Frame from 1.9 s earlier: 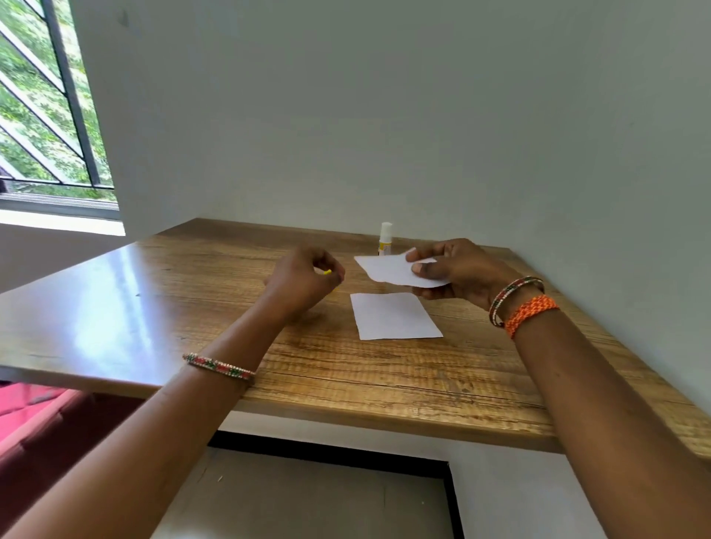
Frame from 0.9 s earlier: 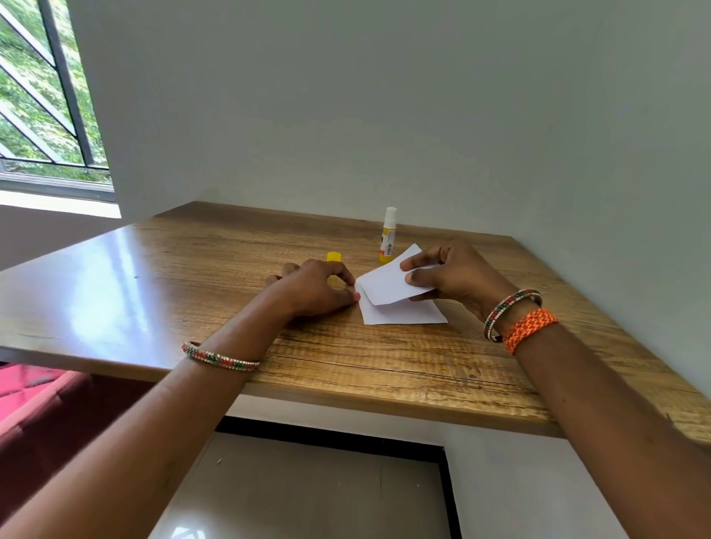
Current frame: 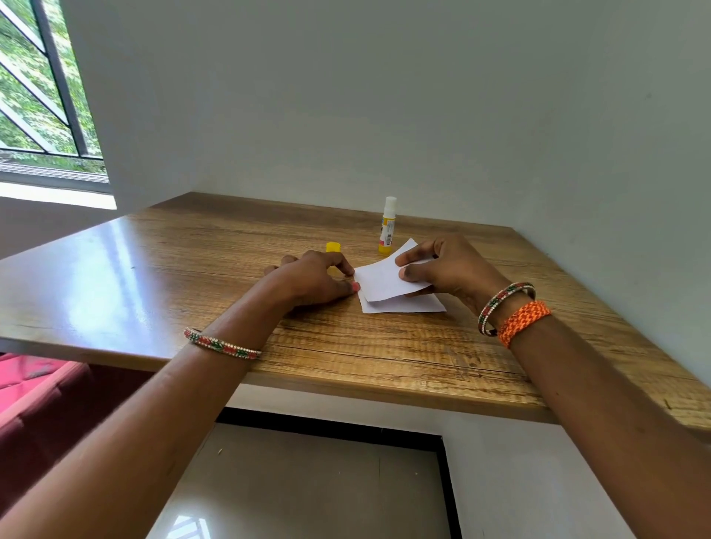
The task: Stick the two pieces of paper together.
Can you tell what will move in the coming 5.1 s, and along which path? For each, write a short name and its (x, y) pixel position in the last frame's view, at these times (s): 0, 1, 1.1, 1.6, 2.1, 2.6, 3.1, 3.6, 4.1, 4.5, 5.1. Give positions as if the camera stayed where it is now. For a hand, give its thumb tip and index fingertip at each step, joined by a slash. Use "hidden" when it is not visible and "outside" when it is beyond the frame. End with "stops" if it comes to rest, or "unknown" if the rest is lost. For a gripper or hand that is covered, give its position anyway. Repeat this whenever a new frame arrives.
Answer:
white paper square: (389, 273) (385, 280) (384, 281) (384, 280) (385, 287) (387, 291) (382, 293) stops
left hand: (358, 283)/(352, 275) (355, 283)/(350, 275) (354, 283)/(350, 274) (364, 277)/(349, 278) (373, 299)/(352, 270) (369, 300)/(361, 270) (371, 300)/(362, 269) (371, 301)/(361, 270) (366, 294)/(360, 268) stops
right hand: (398, 274)/(394, 261) (390, 279)/(389, 260) (388, 281)/(388, 261) (384, 285)/(386, 258) (382, 289)/(384, 260) (383, 288)/(391, 264) (374, 290)/(381, 270) (374, 289)/(384, 267) (398, 297)/(407, 274) (396, 314)/(384, 292) (394, 291)/(395, 278)

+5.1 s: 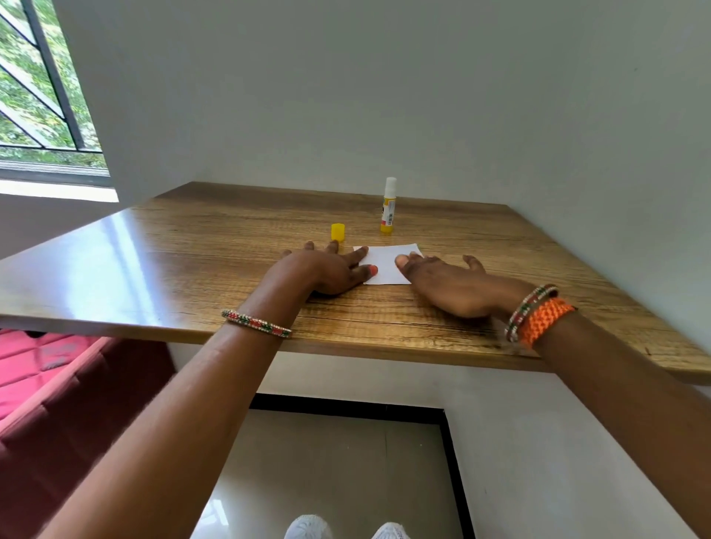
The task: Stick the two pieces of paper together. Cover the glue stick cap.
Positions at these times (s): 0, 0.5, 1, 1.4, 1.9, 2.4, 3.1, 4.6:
white paper square: (389, 263) (389, 263) (399, 266) (469, 246) (468, 215) (468, 215) (442, 224) (477, 221)
glue stick: (389, 206) (389, 206) (389, 206) (389, 206) (389, 206) (395, 198) (390, 193) (387, 147)
left hand: (371, 268)/(361, 246) (366, 263)/(358, 244) (363, 260)/(350, 238) (369, 262)/(353, 248) (362, 174)/(360, 183) (392, 187)/(381, 191) (392, 185)/(381, 171) (381, 151)/(395, 156)
right hand: (399, 264)/(399, 254) (368, 249)/(371, 240) (386, 262)/(410, 244) (455, 248)/(481, 230) (450, 194)/(477, 194) (378, 198)/(384, 200) (448, 236)/(452, 226) (388, 171)/(390, 178)

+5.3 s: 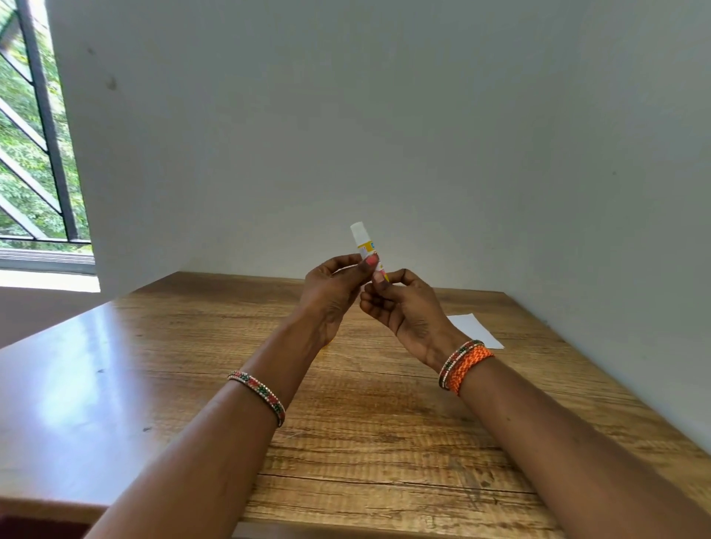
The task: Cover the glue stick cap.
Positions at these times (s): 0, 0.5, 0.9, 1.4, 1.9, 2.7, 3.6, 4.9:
left hand: (375, 258)/(371, 258) (370, 262)/(374, 263) (371, 266)/(372, 261) (368, 266)/(368, 264) (366, 263)/(366, 259) (376, 255)/(379, 245) (376, 252)/(373, 252) (371, 248)/(377, 243)
right hand: (372, 275)/(379, 278) (380, 267)/(359, 284) (373, 276)/(382, 273) (368, 286)/(383, 277) (383, 269)/(371, 273) (394, 258)/(370, 280) (379, 260)/(378, 266) (388, 261)/(390, 269)

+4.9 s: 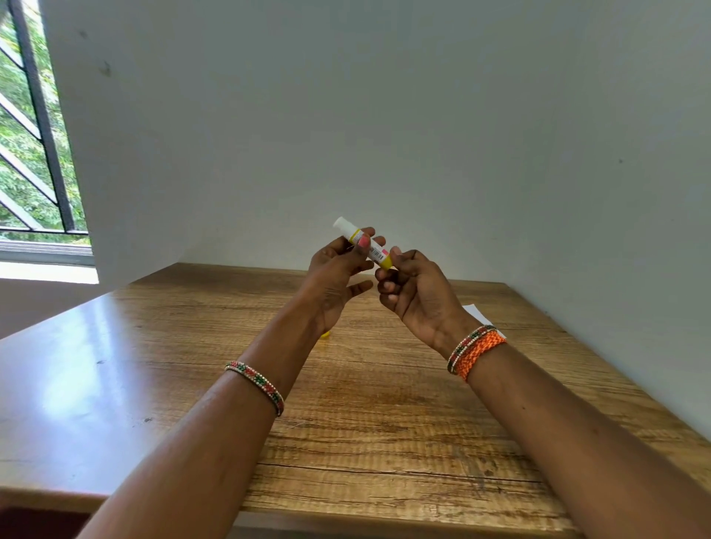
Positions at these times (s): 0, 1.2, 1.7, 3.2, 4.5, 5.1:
glue stick: (363, 243) (358, 242) (362, 238) (326, 253) (341, 264) (342, 273)
yellow glue stick cap: (325, 333) (325, 333) (325, 333) (325, 333) (383, 283) (383, 261)
left hand: (373, 238)/(379, 233) (365, 235)/(362, 245) (371, 243)/(379, 236) (337, 261)/(325, 251) (345, 265)/(347, 250) (346, 274)/(352, 260)
right hand: (390, 251)/(392, 259) (376, 257)/(384, 258) (383, 254)/(386, 259) (338, 315)/(351, 300) (374, 293)/(387, 281) (386, 263)/(383, 244)

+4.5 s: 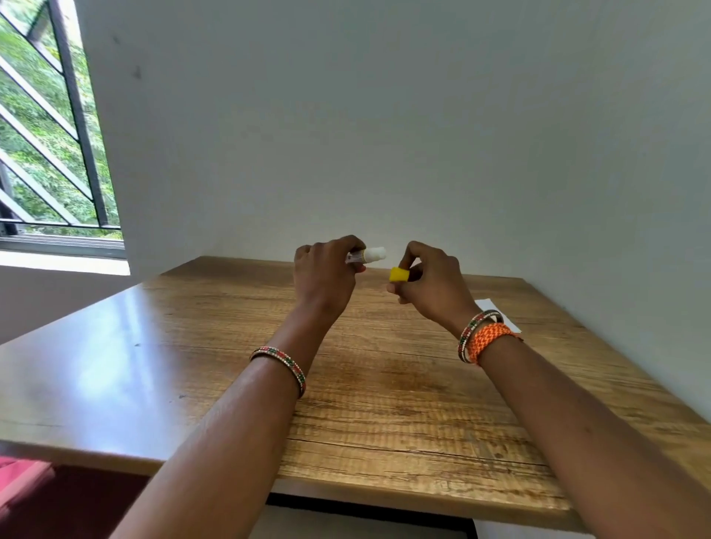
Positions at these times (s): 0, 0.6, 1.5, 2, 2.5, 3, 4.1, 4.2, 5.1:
glue stick: (358, 257) (359, 265) (362, 263) (372, 333) (380, 332) (399, 267) (401, 263) (402, 265) (377, 288)
yellow glue stick cap: (399, 275) (399, 253) (388, 256) (357, 319) (360, 320) (402, 242) (408, 243) (411, 245) (382, 270)
left hand: (361, 257)/(364, 244) (363, 267)/(368, 252) (367, 262)/(370, 244) (368, 253)/(376, 257) (348, 292)/(352, 303) (378, 255)/(398, 277) (404, 276)/(395, 282) (404, 278)/(394, 283) (383, 306)/(371, 292)
right hand: (390, 285)/(403, 273) (401, 255)/(399, 237) (394, 255)/(396, 235) (393, 281)/(384, 272) (372, 337)/(375, 323) (394, 270)/(396, 225) (379, 292)/(410, 236) (381, 293)/(411, 239) (433, 297)/(451, 299)

